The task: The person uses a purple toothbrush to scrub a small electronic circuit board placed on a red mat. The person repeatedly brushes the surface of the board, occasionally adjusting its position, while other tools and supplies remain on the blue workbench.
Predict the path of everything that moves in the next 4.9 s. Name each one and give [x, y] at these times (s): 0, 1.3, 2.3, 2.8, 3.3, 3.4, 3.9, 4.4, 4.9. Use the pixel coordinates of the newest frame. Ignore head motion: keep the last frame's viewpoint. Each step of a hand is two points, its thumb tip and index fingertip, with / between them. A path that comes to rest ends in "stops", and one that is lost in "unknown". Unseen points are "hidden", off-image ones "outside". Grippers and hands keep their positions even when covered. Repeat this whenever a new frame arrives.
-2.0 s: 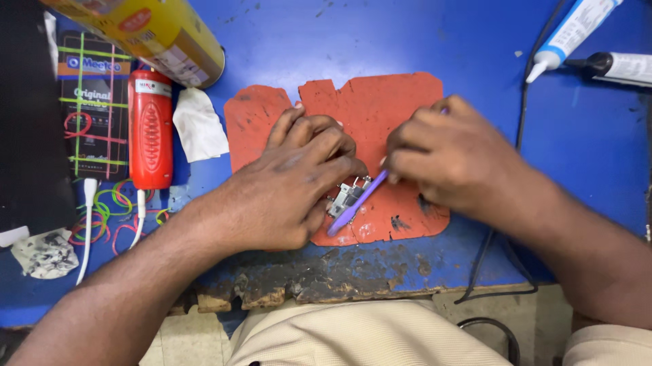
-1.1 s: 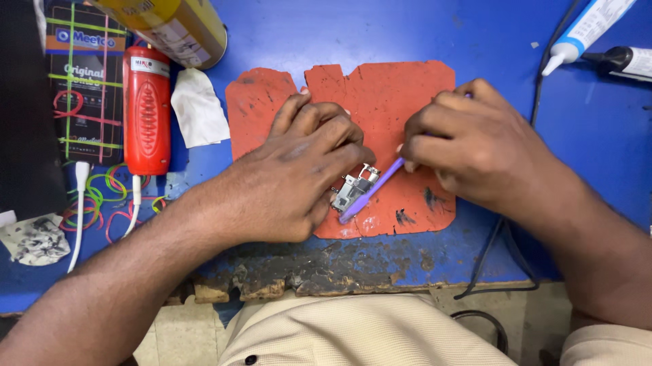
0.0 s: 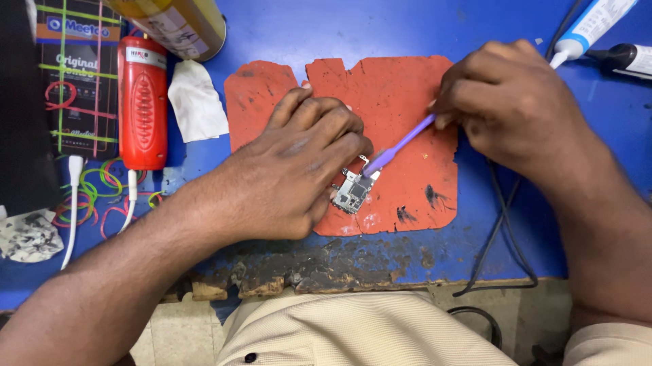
purple toothbrush: [416, 132] [395, 142] [387, 155] [391, 157] [378, 175] [389, 160] [376, 172] [402, 139] [378, 178]
right hand: [443, 125]/[437, 131] [424, 133]/[415, 141] [429, 144]/[413, 148] [429, 149]/[421, 148] [426, 149]/[414, 152] [425, 142]/[417, 147] [419, 150]/[411, 153] [428, 137]/[421, 138] [437, 151]/[421, 154]

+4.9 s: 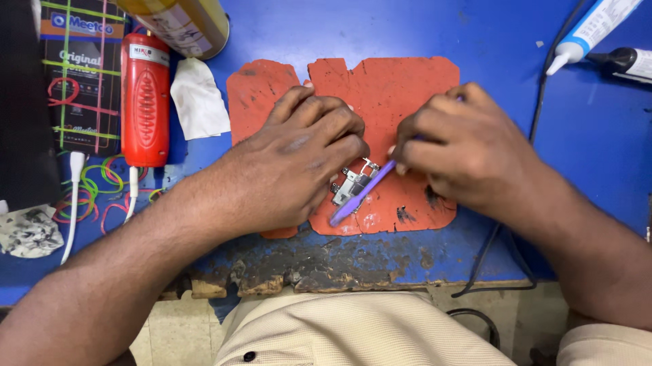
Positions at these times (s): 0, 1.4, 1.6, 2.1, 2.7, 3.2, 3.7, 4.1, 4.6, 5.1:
purple toothbrush: [380, 176] [404, 143] [406, 141] [393, 157] [395, 165] [401, 157] [409, 151] [396, 157] stops
right hand: [439, 150]/[423, 152] [440, 130]/[432, 137] [439, 131]/[431, 132] [441, 134]/[433, 142] [442, 145]/[429, 145] [439, 137]/[429, 143] [444, 137]/[435, 141] [434, 152]/[429, 149] [431, 144]/[420, 146] [427, 142]/[417, 143]

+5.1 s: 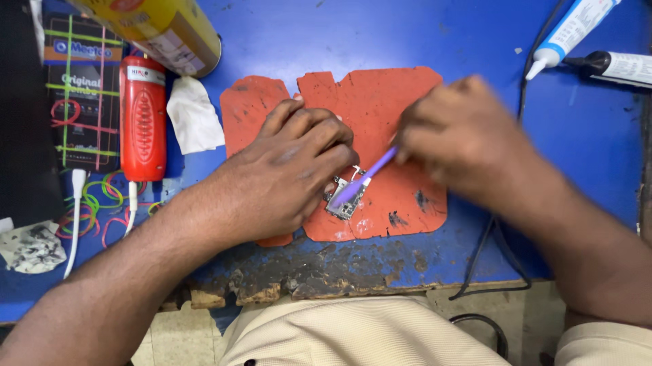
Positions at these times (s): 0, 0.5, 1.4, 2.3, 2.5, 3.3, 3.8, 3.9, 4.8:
purple toothbrush: [382, 163] [403, 142] [323, 169] [315, 157] [321, 160] [333, 182] [337, 179] [336, 176] [341, 199]
left hand: [317, 189]/[344, 161] [348, 172]/[369, 97] [303, 166]/[298, 160] [303, 152]/[302, 153] [308, 162]/[315, 154] [325, 159]/[327, 158] [321, 159]/[325, 157] [320, 160]/[322, 159] [327, 179]/[337, 176]
right hand: [414, 147]/[404, 149] [419, 142]/[425, 130] [432, 94]/[423, 96] [421, 109]/[403, 108] [416, 114]/[400, 114] [421, 123]/[401, 120] [418, 124]/[397, 121] [420, 123]/[398, 121] [417, 127]/[397, 124]

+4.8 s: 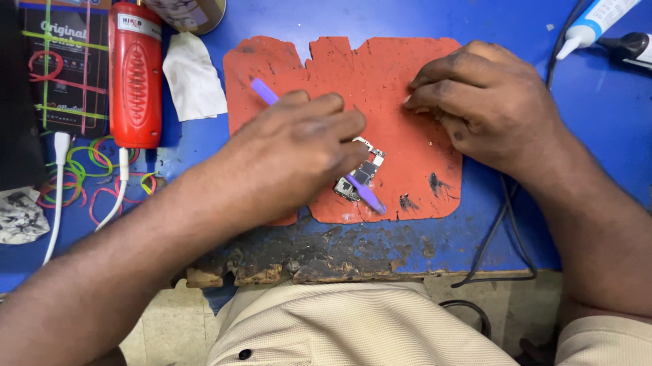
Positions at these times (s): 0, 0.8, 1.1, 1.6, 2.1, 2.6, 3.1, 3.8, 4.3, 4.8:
purple toothbrush: [352, 181] [331, 162] [308, 140] [309, 94] [347, 164] [334, 135] [340, 132] [349, 139] [341, 125] [367, 159]
small circuit board: [361, 171] [361, 171] [355, 169] [363, 162] [369, 165] [373, 161] [379, 159] stops
left hand: [338, 158]/[348, 156] [326, 151]/[328, 147] [283, 139]/[286, 133] [274, 98]/[267, 86] [340, 141]/[345, 137] [323, 130]/[325, 125] [315, 126]/[328, 116] [331, 126]/[337, 121] [323, 123]/[331, 120] [344, 144]/[347, 145]
right hand: [435, 107]/[416, 101] [426, 120]/[395, 117] [386, 164]/[353, 131] [402, 145]/[392, 148] [413, 143]/[375, 136] [424, 134]/[382, 124] [429, 133]/[395, 130] [429, 133]/[395, 129] [427, 134]/[398, 135] [427, 138]/[402, 136]

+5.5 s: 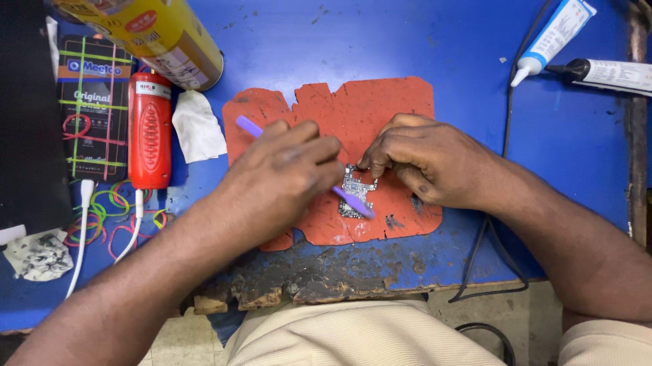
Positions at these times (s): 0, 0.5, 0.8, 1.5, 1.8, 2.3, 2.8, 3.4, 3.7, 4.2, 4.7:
purple toothbrush: [340, 192] [321, 176] [321, 180] [324, 185] [323, 182] [331, 189] [331, 183] [324, 170] [326, 170] [352, 183] [320, 171]
left hand: [319, 178]/[319, 176] [303, 173]/[312, 169] [311, 176]/[314, 176] [314, 175]/[318, 174] [305, 175]/[316, 174] [314, 177]/[320, 172] [309, 184]/[324, 172] [303, 166]/[312, 163] [307, 172]/[313, 167] [323, 186]/[327, 176] [290, 176]/[298, 168]

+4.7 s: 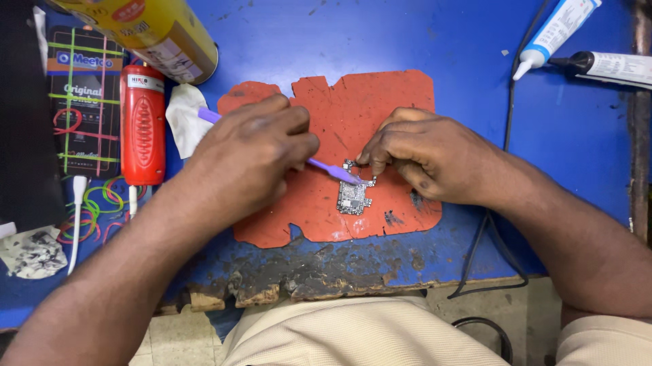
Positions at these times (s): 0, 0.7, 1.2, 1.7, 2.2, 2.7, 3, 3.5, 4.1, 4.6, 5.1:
purple toothbrush: [319, 165] [322, 174] [338, 195] [314, 173] [337, 196] [314, 169] [314, 163] [334, 179] [331, 173] [320, 168] [313, 160]
left hand: [288, 170]/[297, 162] [296, 175]/[302, 170] [309, 180]/[314, 178] [296, 173]/[301, 171] [317, 178]/[324, 174] [290, 171]/[296, 165] [296, 161]/[303, 158] [306, 168]/[309, 165] [304, 164]/[316, 156] [293, 164]/[303, 158] [284, 162]/[293, 155]

